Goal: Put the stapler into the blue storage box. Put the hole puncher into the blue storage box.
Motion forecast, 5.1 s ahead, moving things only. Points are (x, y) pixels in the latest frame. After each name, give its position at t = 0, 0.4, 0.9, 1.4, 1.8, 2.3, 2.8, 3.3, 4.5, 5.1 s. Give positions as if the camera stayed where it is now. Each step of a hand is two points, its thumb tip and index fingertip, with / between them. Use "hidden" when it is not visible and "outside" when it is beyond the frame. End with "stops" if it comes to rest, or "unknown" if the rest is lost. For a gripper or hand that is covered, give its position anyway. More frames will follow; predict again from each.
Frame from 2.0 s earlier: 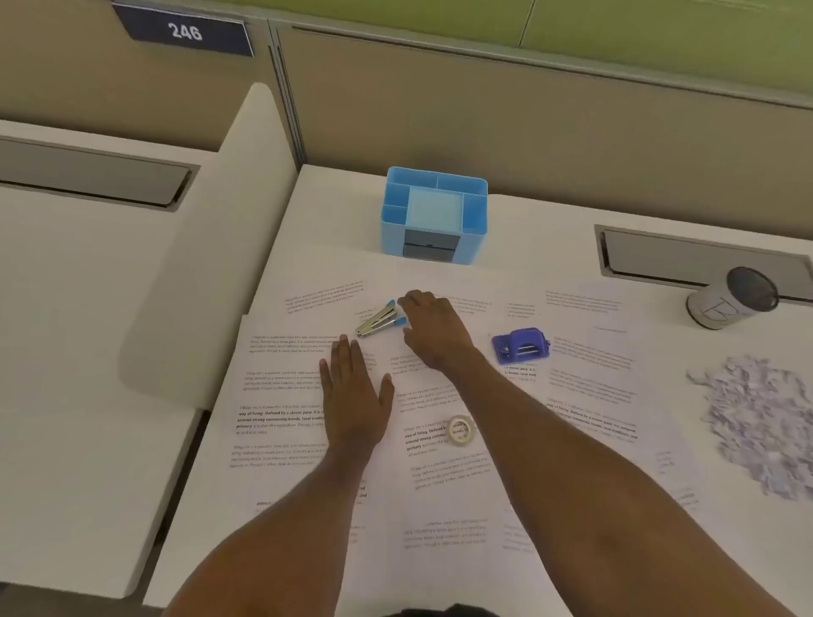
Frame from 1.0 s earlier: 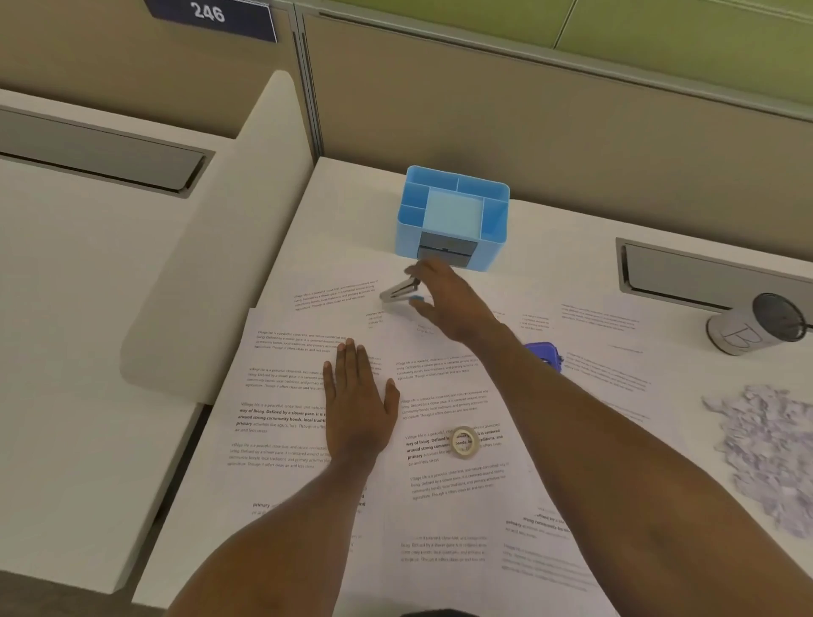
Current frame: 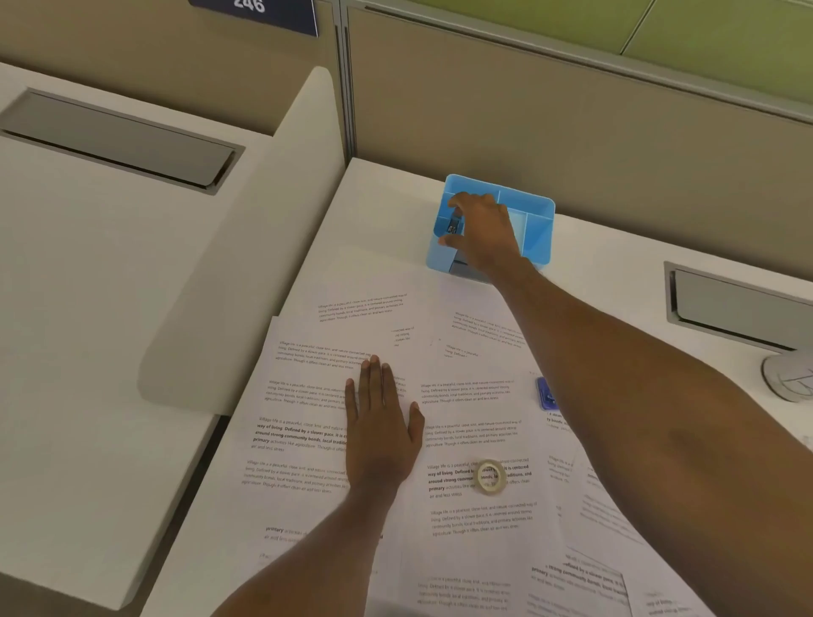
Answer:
dark blue hole puncher: (546, 393) (546, 393) (546, 393) (546, 393) (559, 391) (561, 395) (579, 314) (565, 236) (529, 234) (530, 246)
right hand: (441, 238)/(453, 207) (439, 236)/(452, 210) (454, 258)/(465, 233) (501, 365)/(511, 346) (578, 397)/(589, 370) (583, 402)/(582, 386) (573, 324)/(596, 305) (563, 228)/(580, 231) (534, 234)/(538, 225) (540, 263)/(544, 235)

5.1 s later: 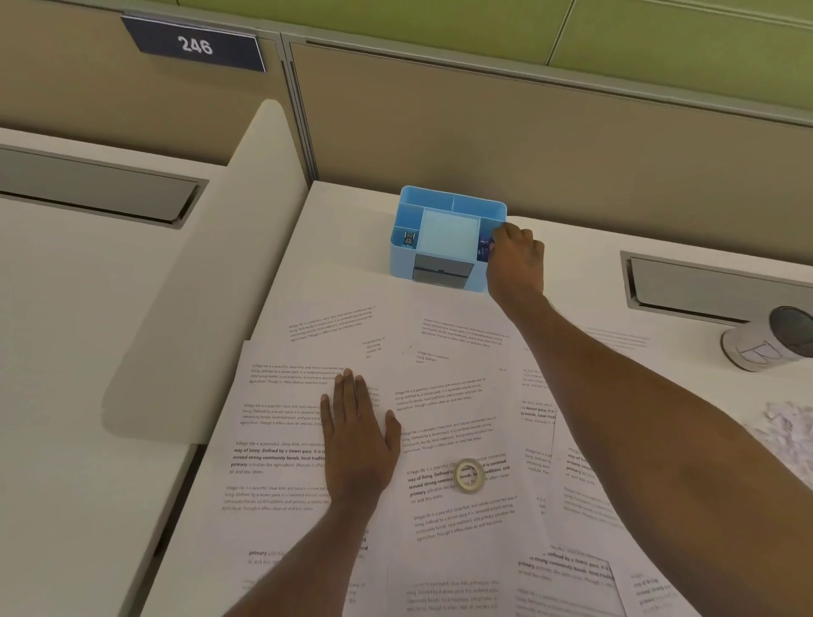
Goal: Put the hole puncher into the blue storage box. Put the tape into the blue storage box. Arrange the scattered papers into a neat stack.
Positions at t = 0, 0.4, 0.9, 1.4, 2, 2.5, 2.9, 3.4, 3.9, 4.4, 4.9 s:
roll of tape: (469, 476) (469, 476) (469, 476) (468, 478) (451, 295) (453, 234) (449, 236) stops
left hand: (386, 413)/(352, 381) (386, 414)/(353, 382) (386, 414)/(352, 382) (384, 414)/(358, 384) (384, 414)/(360, 384) (385, 413)/(360, 383) (383, 413)/(359, 384) (384, 414)/(360, 385) (381, 422)/(369, 396) (384, 430)/(369, 395) (407, 436)/(394, 399)
right hand: (498, 263)/(499, 236) (499, 311)/(495, 296) (478, 430)/(474, 417) (464, 498)/(467, 461) (440, 309)/(454, 280) (442, 243)/(456, 221) (440, 242)/(455, 221) (444, 264)/(457, 240) (461, 385)/(465, 365) (556, 476)/(561, 458) (639, 499)/(673, 488)

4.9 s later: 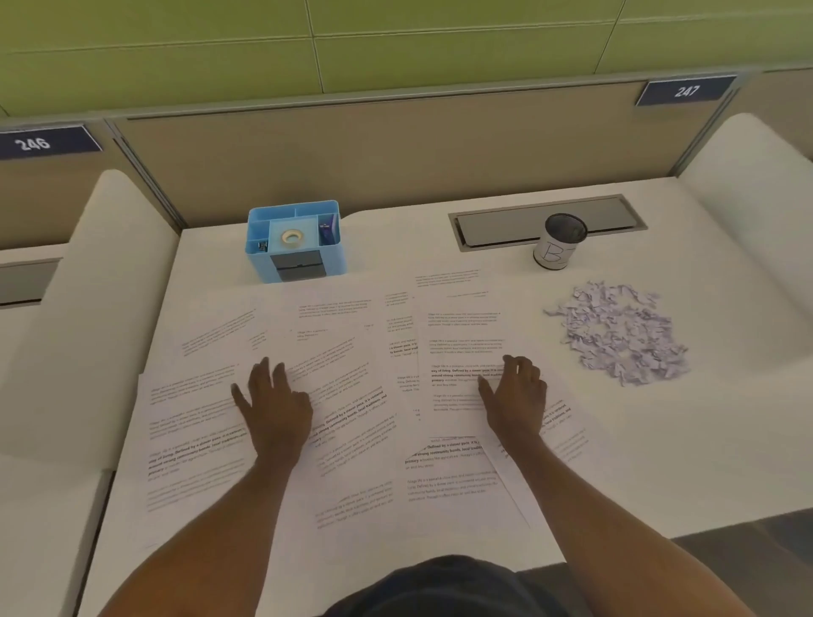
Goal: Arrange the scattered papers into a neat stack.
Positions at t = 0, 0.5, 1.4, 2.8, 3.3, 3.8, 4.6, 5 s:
printed paper sheet: (465, 361) (465, 361) (471, 362) (470, 370) (448, 416) (447, 424) (437, 417) (412, 426)
printed paper sheet: (565, 433) (565, 433) (565, 433) (565, 433) (565, 433) (532, 423) (529, 343) (477, 361)
left hand: (297, 400)/(278, 374) (442, 412)/(438, 379) (450, 414)/(439, 378) (406, 379)/(409, 376) (394, 421)/(396, 419) (393, 428)/(396, 424) (385, 421)/(389, 418) (383, 422)/(387, 421)
right hand: (482, 380)/(507, 364) (484, 384)/(522, 372) (481, 380)/(521, 363) (514, 376)/(511, 369) (514, 399)/(523, 382) (534, 424)/(575, 397) (587, 325)/(574, 331) (536, 347)/(527, 342)

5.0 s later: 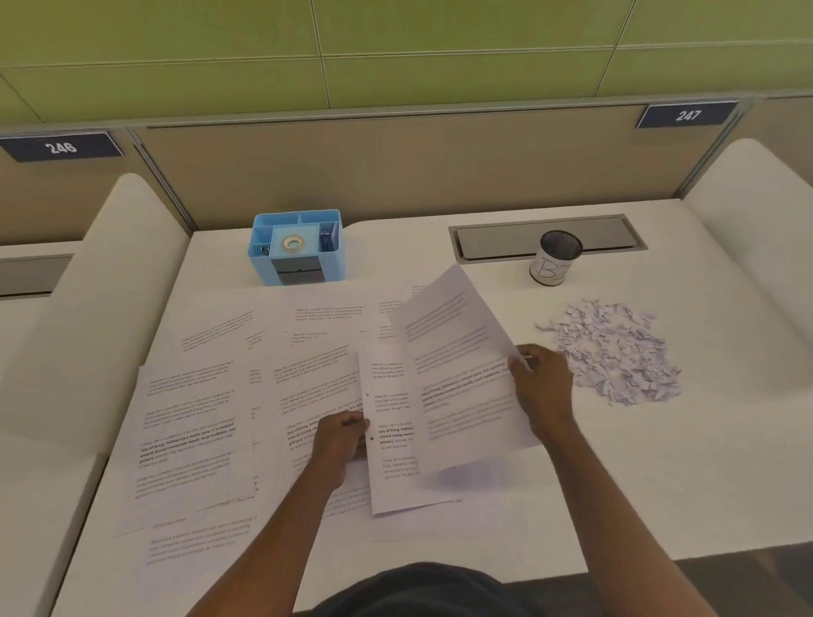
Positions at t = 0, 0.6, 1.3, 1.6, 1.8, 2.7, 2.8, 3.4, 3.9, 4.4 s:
printed paper sheet: (396, 433) (420, 422) (399, 391) (392, 394) (389, 399) (392, 398) (393, 401) (352, 421) (349, 431) (365, 406)
printed paper sheet: (462, 371) (409, 411) hidden hidden hidden hidden hidden hidden hidden hidden
printed paper sheet: (466, 295) (466, 295) (466, 295) (437, 274) (432, 269) (425, 202) (399, 214) (366, 377) (363, 385) hidden
left hand: (366, 427)/(371, 425) (365, 424)/(372, 425) (351, 403)/(354, 399) (346, 401)/(347, 399) (344, 406)/(346, 404) (347, 407)/(347, 407) (348, 407)/(347, 407) (345, 402)/(347, 402) (347, 410)/(351, 404) (319, 415)/(323, 409)
right hand: (516, 359)/(507, 354) (477, 412)/(470, 410) (479, 363)/(491, 357) (466, 348)/(502, 339) (460, 354)/(499, 341) (463, 317)/(483, 300) (446, 325)/(467, 306) (413, 421)/(436, 395) (410, 413)/(442, 395) (448, 427)/(492, 407)

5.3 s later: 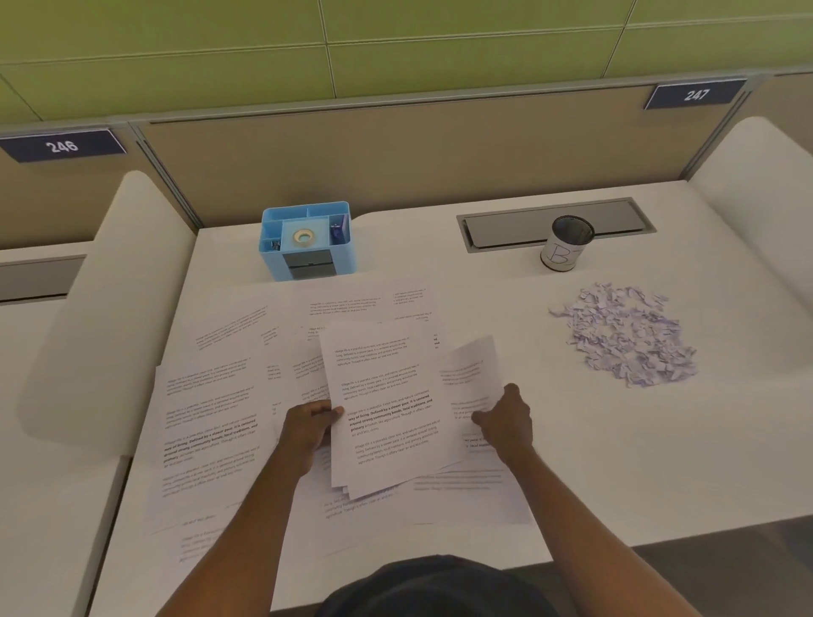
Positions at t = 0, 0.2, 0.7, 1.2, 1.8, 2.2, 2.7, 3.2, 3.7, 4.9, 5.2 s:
printed paper sheet: (387, 405) (388, 404) (375, 422) (395, 402) (400, 377) (453, 327) (471, 341) (483, 356) (486, 347) (365, 377) (292, 432)
printed paper sheet: (470, 439) (480, 407) (425, 333) (391, 396) hidden hidden hidden hidden hidden hidden hidden
left hand: (341, 415)/(344, 409) (341, 414)/(343, 409) (340, 410)/(343, 408) (342, 403)/(348, 403) (344, 377)/(345, 369) (394, 340)/(395, 328) (426, 343)/(419, 322) (443, 332)/(425, 300) (457, 322)/(447, 294) (336, 378)/(328, 361) (263, 437)/(256, 422)
right hand: (478, 415)/(499, 401) (506, 375)/(511, 359) (465, 316)/(464, 310) (436, 375)/(433, 368) (447, 354)/(444, 345) (506, 338)/(503, 325) (511, 349)/(511, 330) (511, 353)/(514, 319) (519, 338)/(520, 308) (405, 379)/(410, 369) (384, 404)/(399, 387)

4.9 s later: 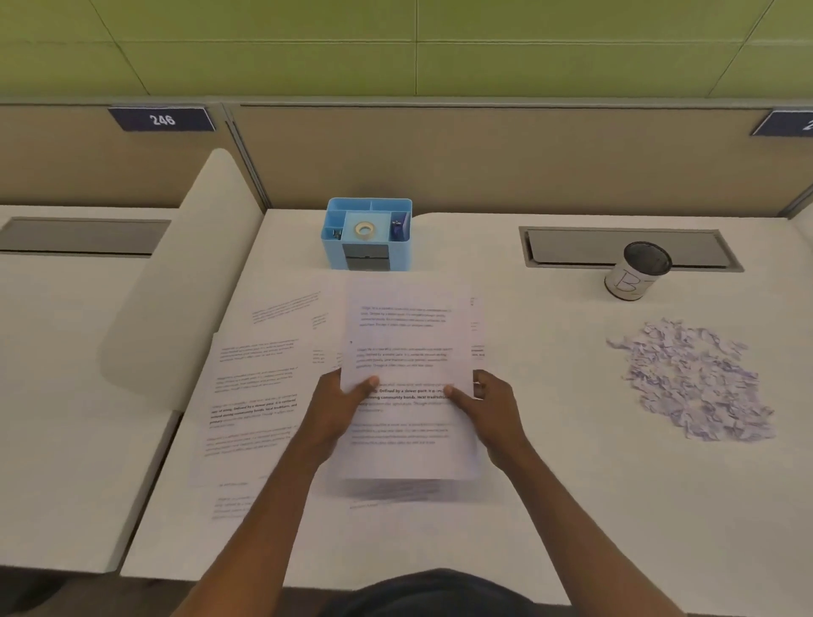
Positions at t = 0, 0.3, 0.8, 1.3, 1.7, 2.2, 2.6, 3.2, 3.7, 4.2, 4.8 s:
printed paper sheet: (406, 379) (328, 420) (307, 420) (314, 423) (322, 423) (302, 490) (324, 429) (336, 402) (338, 406) (339, 405) (334, 444)
printed paper sheet: (401, 394) (401, 394) (353, 395) (344, 384) (303, 345) (265, 395) (261, 419) hidden hidden hidden hidden
printed paper sheet: (383, 309) (383, 309) (383, 309) (383, 309) (383, 309) (383, 309) (383, 309) (383, 309) (395, 337) (396, 331) (366, 331)
left hand: (378, 375)/(373, 357) (301, 419)/(296, 404) (283, 424)/(278, 411) (289, 423)/(286, 413) (284, 423)/(284, 406) (267, 407)/(273, 396) (283, 417)/(284, 398) (292, 398)/(294, 381) (296, 402)/(299, 387) stops
right hand: (446, 388)/(452, 379) (420, 408)/(436, 394) (402, 426)/(445, 403) (416, 420)/(432, 402) (439, 367)/(433, 357) (396, 408)/(400, 399) (371, 425)/(382, 417) (402, 354)/(441, 344) (400, 364)/(442, 346) (426, 330)/(432, 319) (411, 330)/(412, 325)

